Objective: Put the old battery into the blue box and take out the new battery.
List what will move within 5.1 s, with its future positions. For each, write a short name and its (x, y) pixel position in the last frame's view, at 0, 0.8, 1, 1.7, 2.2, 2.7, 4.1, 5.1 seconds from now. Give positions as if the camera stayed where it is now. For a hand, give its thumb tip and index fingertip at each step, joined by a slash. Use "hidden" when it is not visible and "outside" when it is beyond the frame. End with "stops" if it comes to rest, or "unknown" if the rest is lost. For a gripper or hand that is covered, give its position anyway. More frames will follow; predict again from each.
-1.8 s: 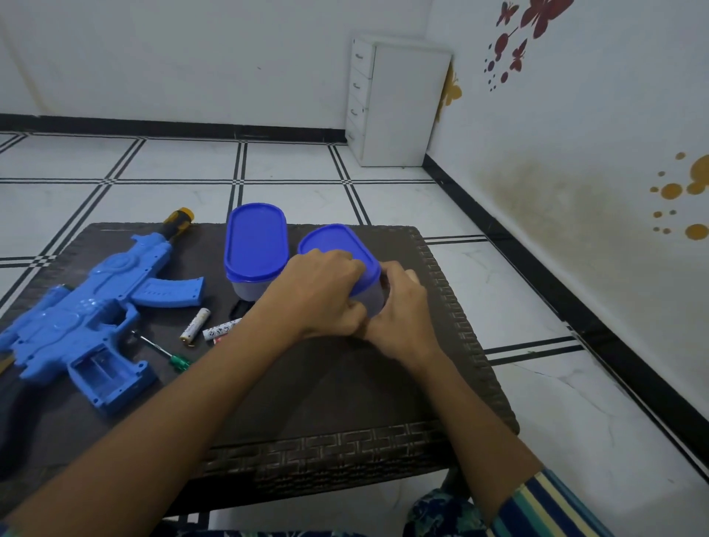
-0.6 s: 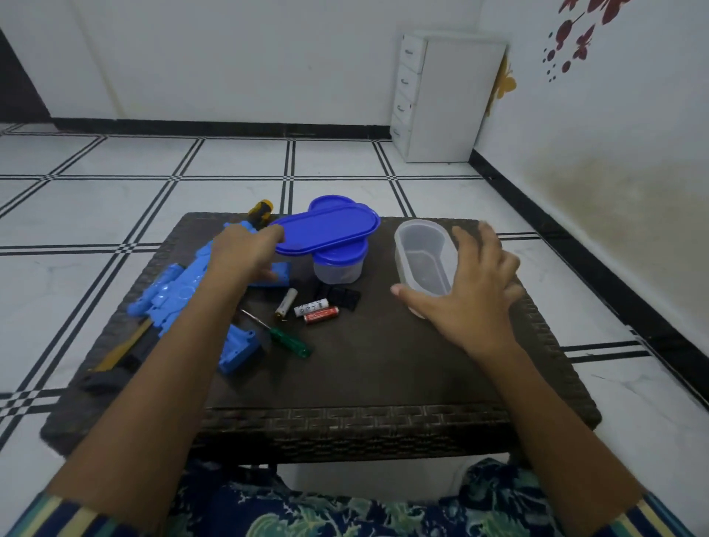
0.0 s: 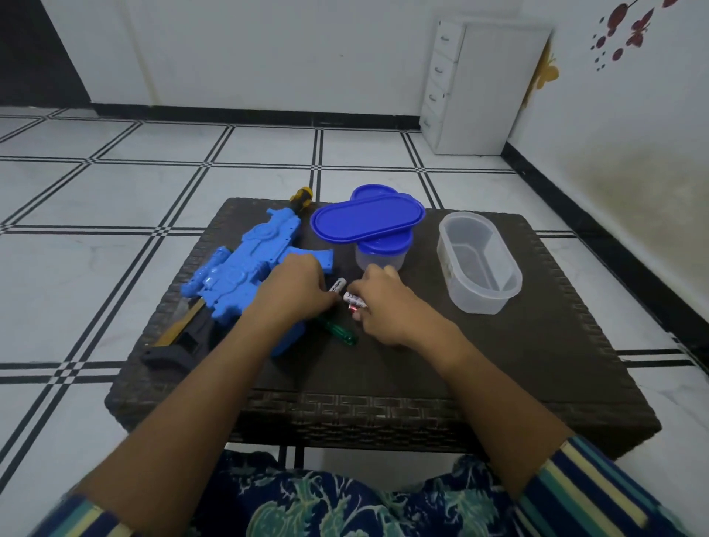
clear oval plastic box: (479, 264) (479, 264) (479, 264) (479, 264) (479, 264) (479, 264) (483, 288) (472, 294)
blue oval lid: (368, 217) (368, 217) (368, 217) (368, 217) (374, 217) (413, 178) (479, 250) (469, 248)
white and gold battery: (337, 287) (348, 290) (385, 263) hidden hidden hidden hidden hidden
red and white battery pair: (354, 303) (373, 308) (409, 276) (505, 276) (534, 268) (534, 268) hidden hidden
left hand: (339, 292)/(315, 302) (349, 293)/(336, 294) (389, 265)/(371, 273) (477, 250)/(475, 247) (370, 262)/(367, 206) (391, 200)/(384, 206) (453, 234)/(434, 250) (452, 238)/(453, 244)
right hand: (355, 309)/(350, 294) (357, 317)/(375, 311) (389, 278)/(403, 295) (487, 262)/(494, 266) (469, 241)/(473, 224) (420, 226)/(420, 223) (498, 254)/(515, 261) (465, 248)/(469, 237)

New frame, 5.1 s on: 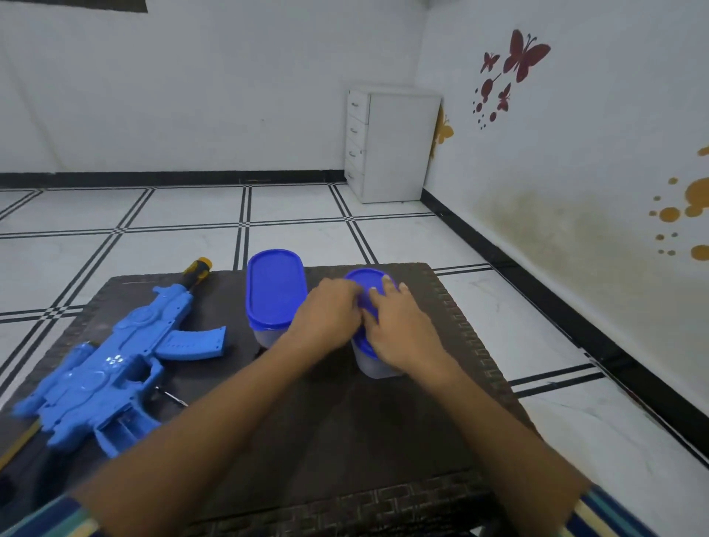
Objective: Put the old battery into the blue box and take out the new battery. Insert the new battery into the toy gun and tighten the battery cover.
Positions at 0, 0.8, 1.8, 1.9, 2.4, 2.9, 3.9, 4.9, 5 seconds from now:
clear oval plastic box: (374, 357) (368, 316) (386, 319) stops
blue oval lid: (369, 307) (375, 275) (386, 284) stops
clear oval plastic box: (273, 332) (285, 333) (323, 362) (324, 362) (324, 341) (324, 330) (302, 345) stops
blue oval lid: (276, 288) (283, 294) (315, 337) (315, 336) (299, 330) (224, 307) (235, 330) stops
copper and black battery: hidden hidden hidden hidden hidden (301, 334) (312, 341) (137, 374) (131, 376)
left hand: (350, 299)/(354, 303) (318, 287)/(279, 281) (352, 296)/(322, 308) (353, 294)/(323, 306) (335, 292)/(309, 300) (228, 275)/(243, 287) (133, 382)/(139, 366) (124, 381)/(126, 363) (117, 379)/(118, 366)
right hand: (363, 307)/(370, 294) (363, 284)/(372, 270) (295, 377)/(333, 326) (296, 375)/(332, 326) (293, 379)/(333, 324) (300, 384)/(348, 338) (319, 341)/(328, 348) (147, 377)/(168, 367) (135, 378)/(152, 370)

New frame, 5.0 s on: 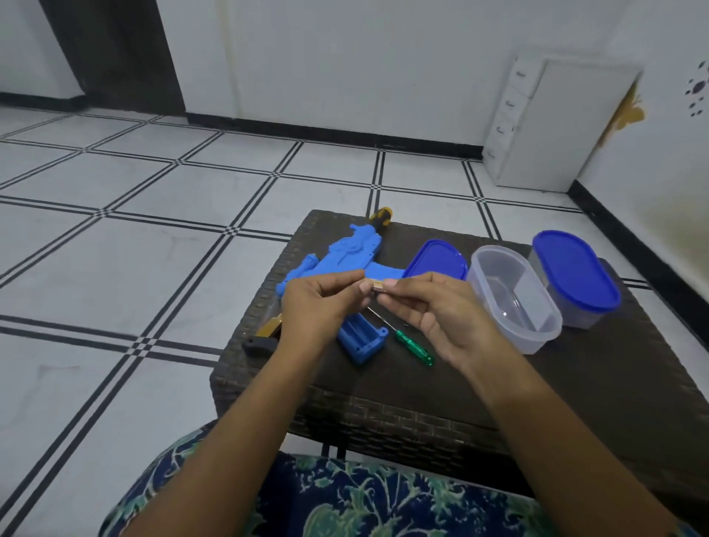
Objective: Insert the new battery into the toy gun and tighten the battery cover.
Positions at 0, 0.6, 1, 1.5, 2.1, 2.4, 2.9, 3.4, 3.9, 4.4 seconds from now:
copper and black battery: (377, 286) (344, 327) hidden hidden hidden hidden hidden hidden hidden hidden
copper and black battery: hidden hidden hidden hidden (499, 293) (466, 260) (375, 300) (357, 321) (358, 328) (360, 335)
left hand: (368, 285)/(363, 276) (311, 302)/(323, 285) (313, 299)/(319, 307) (320, 297)/(322, 299) (330, 299)/(336, 294) (330, 298)/(334, 297) (327, 300)/(336, 297) (326, 304)/(333, 297) (326, 305)/(332, 302) (332, 301)/(346, 293)
right hand: (386, 288)/(398, 286) (345, 336)/(348, 336) (338, 311)/(354, 310) (504, 283)/(503, 272) (498, 304)/(489, 298) (463, 270)/(453, 254) (372, 298)/(363, 286) (350, 323)/(348, 318) (338, 345)/(364, 343) (507, 308)/(500, 290)

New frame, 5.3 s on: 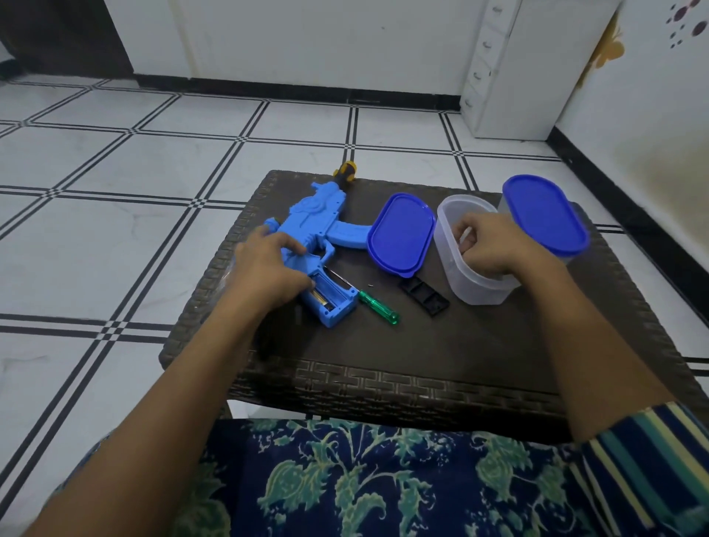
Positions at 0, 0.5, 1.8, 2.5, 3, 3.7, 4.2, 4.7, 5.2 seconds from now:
copper and black battery: hidden (460, 232) (333, 283) (326, 292) (326, 292) (325, 292) (319, 292) (338, 283) (348, 242)
left hand: (313, 282)/(306, 251) (310, 277)/(310, 254) (310, 283)/(314, 253) (311, 284)/(315, 251) (312, 285)/(316, 253) (311, 285)/(313, 254) (310, 285)/(315, 254) (312, 287)/(315, 254) (334, 259)/(337, 247)
right hand: (467, 253)/(452, 240) (477, 249)/(479, 245) (334, 283)/(339, 276) (343, 300)/(344, 290) (346, 290)/(346, 284) (333, 303)/(333, 284) (329, 288)/(321, 290) (354, 287)/(331, 277) (366, 250)/(355, 247)

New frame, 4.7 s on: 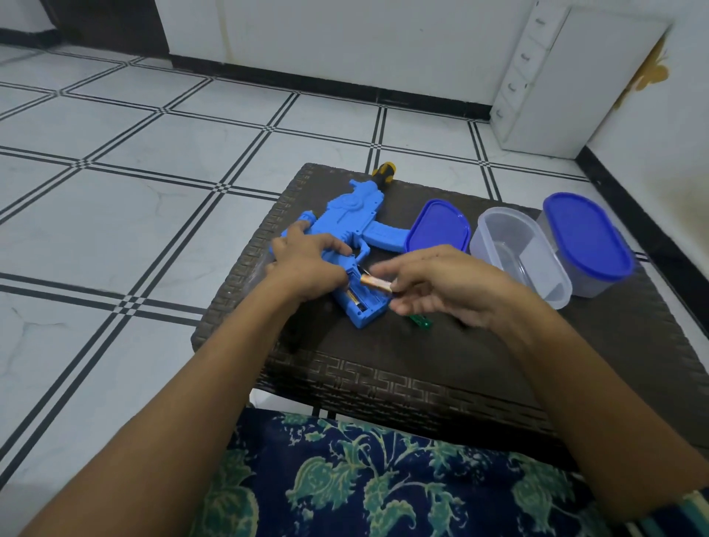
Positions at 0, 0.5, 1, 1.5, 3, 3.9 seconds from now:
copper and black battery: (377, 283) (392, 243) (386, 257) (385, 266) (353, 281) (361, 292)
left hand: (346, 284)/(353, 252) (377, 259)/(380, 247) (387, 247)/(392, 231) (361, 264)/(369, 234) (340, 269)/(336, 228) (351, 252)/(348, 225)
right hand: (392, 290)/(370, 277) (408, 253)/(397, 249) (378, 274)/(387, 272) (382, 266)/(394, 262) (348, 283)/(368, 286) (414, 230)/(431, 232)

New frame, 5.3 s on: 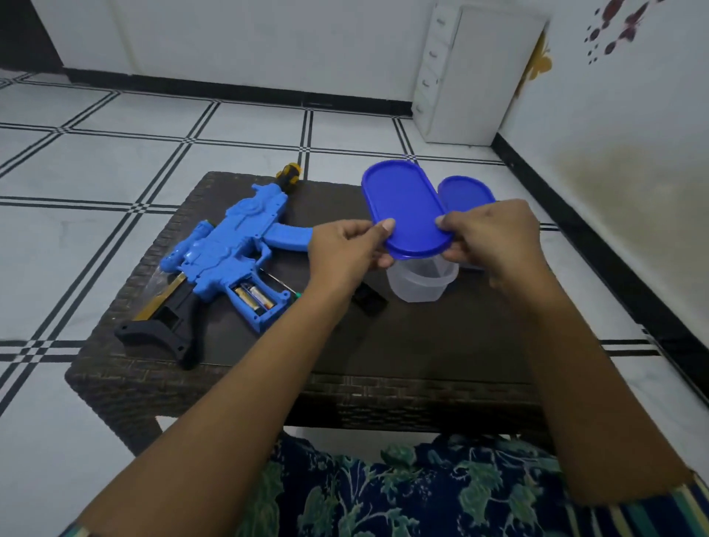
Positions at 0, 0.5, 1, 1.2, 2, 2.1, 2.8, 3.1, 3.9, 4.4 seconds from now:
clear oval plastic box: (421, 273) (421, 273) (418, 279) (418, 280) (412, 279) (412, 280) (392, 254) (390, 235) (405, 255) (405, 255)
blue oval lid: (405, 208) (432, 233) (426, 234) (424, 235) (417, 238) (417, 239) (418, 221) (418, 214) (410, 222) (410, 222)
black battery cover: (369, 299) (369, 299) (369, 299) (369, 299) (369, 299) (369, 299) (369, 299) (369, 299) (310, 269) (259, 304)
left hand: (389, 224)/(382, 233) (407, 237)/(399, 260) (404, 243)/(401, 259) (402, 245)/(395, 259) (388, 184)/(368, 201) (390, 190)/(367, 203) (367, 184)/(358, 210) (269, 251)/(271, 255) (270, 312)/(266, 297) (233, 298)/(250, 284)
right hand: (442, 223)/(452, 237) (450, 248)/(461, 261) (455, 248)/(463, 263) (445, 251)/(455, 261) (418, 193)/(426, 199) (414, 195)/(419, 199) (387, 253)/(408, 236) (387, 234)/(405, 211) (316, 253)/(311, 244) (273, 316)/(273, 290)

